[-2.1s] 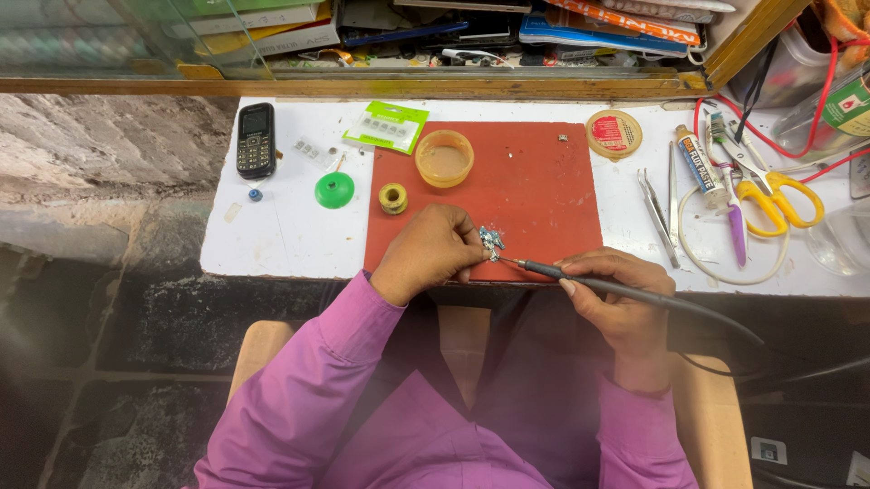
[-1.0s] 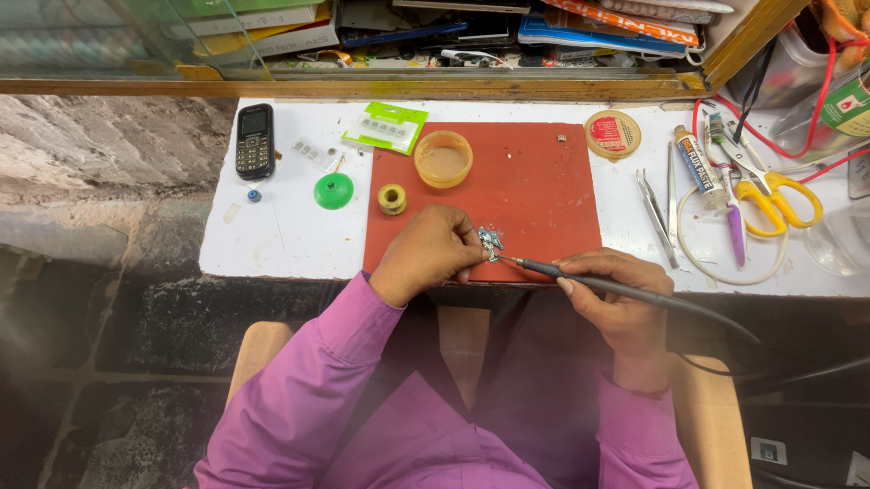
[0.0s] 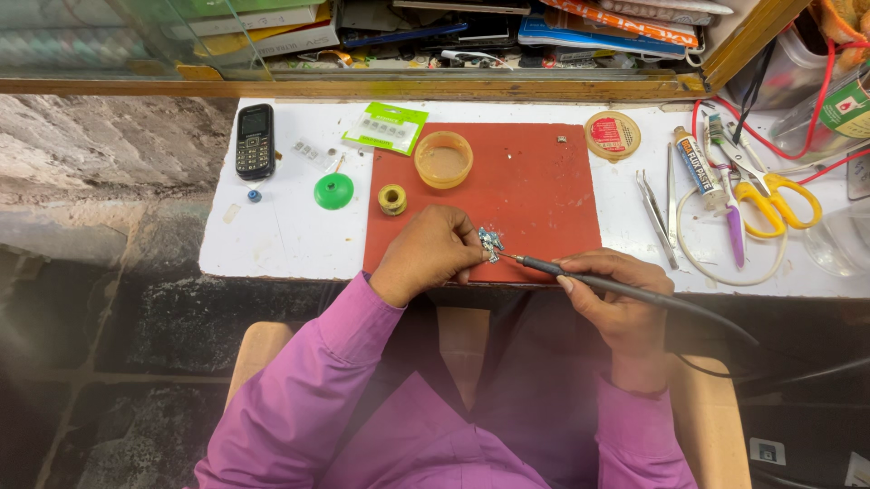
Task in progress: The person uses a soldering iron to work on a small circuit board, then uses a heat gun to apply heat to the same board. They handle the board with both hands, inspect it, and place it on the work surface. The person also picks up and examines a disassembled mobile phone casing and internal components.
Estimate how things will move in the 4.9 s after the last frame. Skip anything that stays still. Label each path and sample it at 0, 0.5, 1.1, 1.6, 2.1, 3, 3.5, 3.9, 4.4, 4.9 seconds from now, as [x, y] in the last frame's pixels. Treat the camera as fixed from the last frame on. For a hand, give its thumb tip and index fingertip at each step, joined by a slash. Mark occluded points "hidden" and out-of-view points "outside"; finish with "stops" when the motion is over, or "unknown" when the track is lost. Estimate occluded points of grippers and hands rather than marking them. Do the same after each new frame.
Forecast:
black corded soldering iron: [586, 278] [586, 279] [588, 282] [589, 283] [591, 284] [594, 283] [587, 286] [590, 285] [589, 285] [607, 278]
right hand: [566, 279]/[569, 262] [564, 280]/[567, 263] [566, 280]/[569, 263] [568, 281]/[571, 266] [570, 284]/[575, 268] [573, 280]/[578, 265] [564, 285]/[567, 270] [567, 283]/[571, 268] [565, 284]/[571, 269] [592, 273]/[600, 259]

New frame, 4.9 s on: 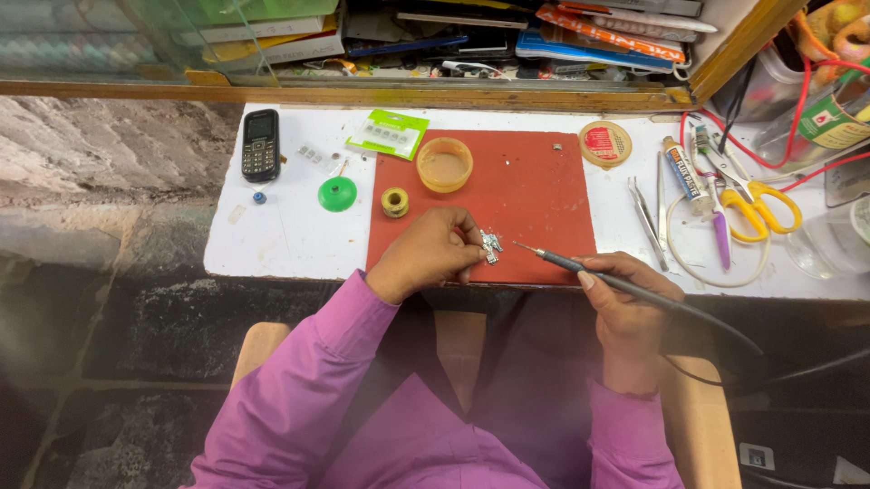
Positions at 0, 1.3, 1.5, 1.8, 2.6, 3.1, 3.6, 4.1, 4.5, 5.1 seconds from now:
black corded soldering iron: [600, 276] [579, 294] [568, 299] [561, 299] stops
small circuit board: [491, 246] [484, 232] stops
left hand: [484, 251]/[477, 249] [478, 236]/[479, 222] stops
right hand: [585, 272]/[592, 258] [560, 283]/[567, 273] [549, 286]/[558, 277] [543, 286]/[551, 276] stops

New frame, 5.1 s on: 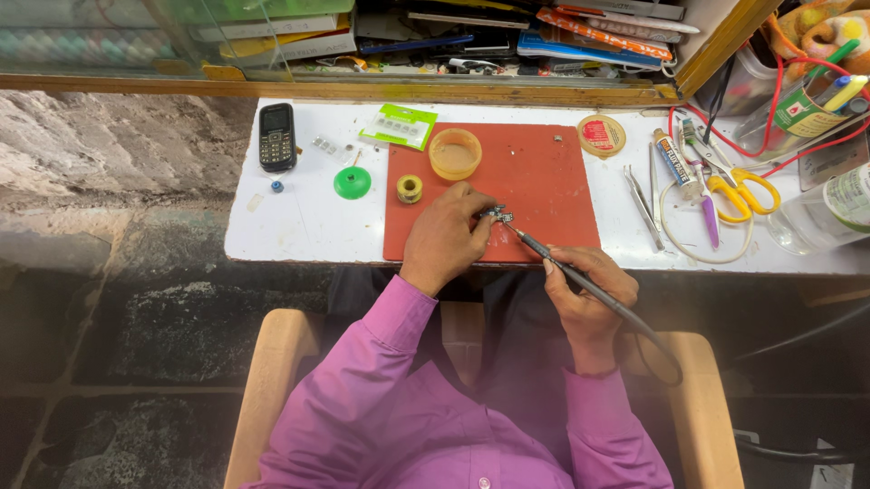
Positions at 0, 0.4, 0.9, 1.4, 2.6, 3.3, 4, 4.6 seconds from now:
black corded soldering iron: [567, 270] [574, 271] [582, 268] [587, 266] [597, 262] [585, 279] stops
left hand: [494, 217]/[494, 210] [493, 218]/[493, 210] [494, 217]/[493, 207] [494, 217]/[493, 204] [501, 242]/[495, 213] [496, 231]/[484, 231] stops
right hand: [549, 259]/[558, 250] [557, 260]/[564, 251] [567, 260]/[575, 250] [570, 256]/[578, 247] [581, 257]/[589, 245] [564, 271]/[572, 260] [564, 270]/[572, 257] [564, 264]/[571, 253]

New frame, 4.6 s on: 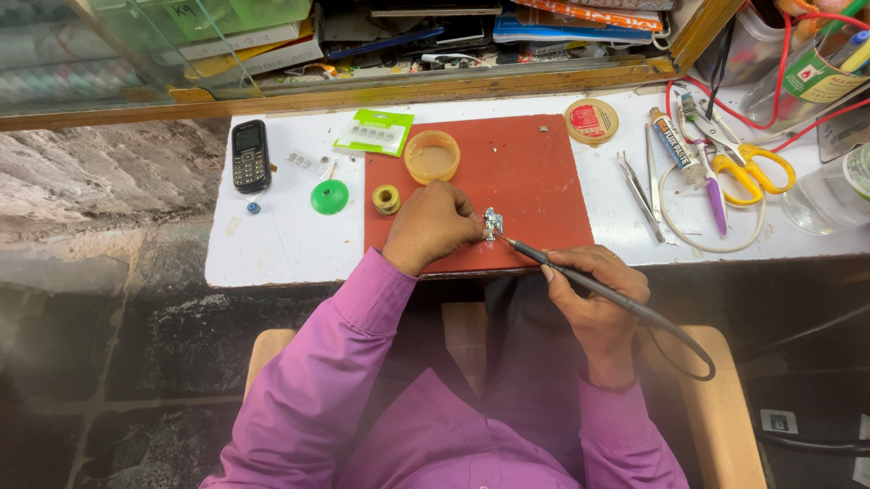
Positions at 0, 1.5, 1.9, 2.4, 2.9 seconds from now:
black corded soldering iron: [570, 274] [571, 277] [571, 278] [566, 279] [604, 276]
right hand: [549, 264]/[556, 252] [551, 270]/[556, 256] [549, 270]/[555, 256] [544, 271]/[550, 258] [586, 271]/[595, 260]

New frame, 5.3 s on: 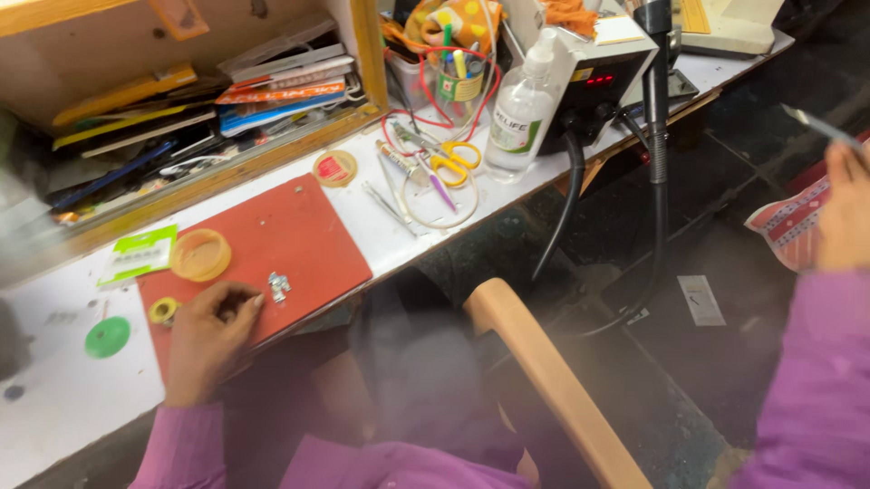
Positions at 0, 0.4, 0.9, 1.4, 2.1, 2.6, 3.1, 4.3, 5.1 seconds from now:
black corded soldering iron: hidden [744, 47] [711, 64] [718, 47] hidden hidden hidden hidden hidden
small circuit board: [279, 287] [279, 287] [279, 287] [279, 287] [279, 287] [279, 287] [279, 287] [287, 292] [276, 257]
round orange flux tub: [201, 255] [201, 255] [201, 255] [201, 255] [201, 255] [201, 255] [201, 255] [60, 280] [35, 295]
left hand: [255, 300]/[252, 297] [258, 315]/[249, 309] [254, 312]/[246, 308] [257, 310]/[249, 310] [271, 293]/[260, 293] [247, 294]/[241, 272] [234, 298]/[224, 281] [101, 283]/[28, 274] [270, 272]/[261, 246]

